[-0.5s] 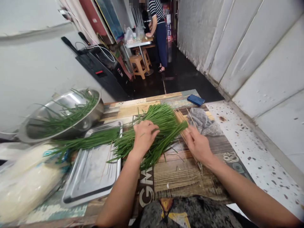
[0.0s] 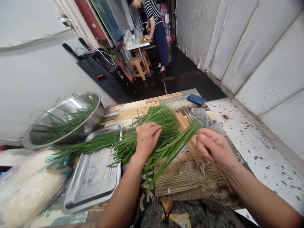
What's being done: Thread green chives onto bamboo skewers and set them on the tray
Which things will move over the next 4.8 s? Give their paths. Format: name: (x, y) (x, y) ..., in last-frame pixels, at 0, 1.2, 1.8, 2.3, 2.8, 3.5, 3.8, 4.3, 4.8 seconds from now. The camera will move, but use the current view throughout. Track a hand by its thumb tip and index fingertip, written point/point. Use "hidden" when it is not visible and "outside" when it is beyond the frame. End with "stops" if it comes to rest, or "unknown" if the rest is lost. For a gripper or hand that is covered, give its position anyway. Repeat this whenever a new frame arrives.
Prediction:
bamboo skewer: (210, 154) (185, 154) (186, 153) (186, 154) stops
small bunch of green chives: (173, 149) (161, 157) (162, 156) (161, 156) stops
left hand: (161, 129)/(162, 127) (167, 130)/(168, 128) (168, 130)/(170, 128) (158, 132)/(160, 130) (160, 132)/(161, 130) (164, 131)/(164, 131) (164, 130)/(165, 131) (165, 131)/(166, 132) (166, 131)/(168, 131)
right hand: (196, 134)/(191, 135) (181, 146)/(176, 147) (182, 147)/(178, 151) (181, 146)/(179, 152) (180, 146)/(176, 150) stops

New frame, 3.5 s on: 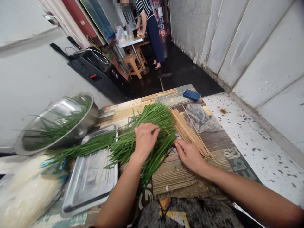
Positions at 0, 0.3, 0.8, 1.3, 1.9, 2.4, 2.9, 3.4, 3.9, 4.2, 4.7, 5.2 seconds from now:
left hand: (159, 129)/(160, 129) (160, 129)/(161, 130) (161, 129)/(162, 130) (161, 130)/(164, 129) (154, 127)/(155, 123) (159, 129)/(162, 127) (160, 129)/(162, 128) (160, 128)/(162, 127) (165, 132)/(167, 131) (156, 131)/(160, 130) (162, 136)/(162, 136) (161, 127)/(163, 126)

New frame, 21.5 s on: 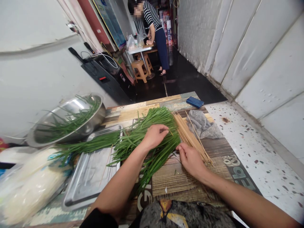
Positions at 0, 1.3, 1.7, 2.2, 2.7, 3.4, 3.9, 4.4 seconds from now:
left hand: (167, 131)/(169, 130) (169, 136)/(172, 133) (164, 132)/(164, 132) (163, 132)/(161, 135) (166, 131)/(167, 131) (169, 133)/(169, 132) stops

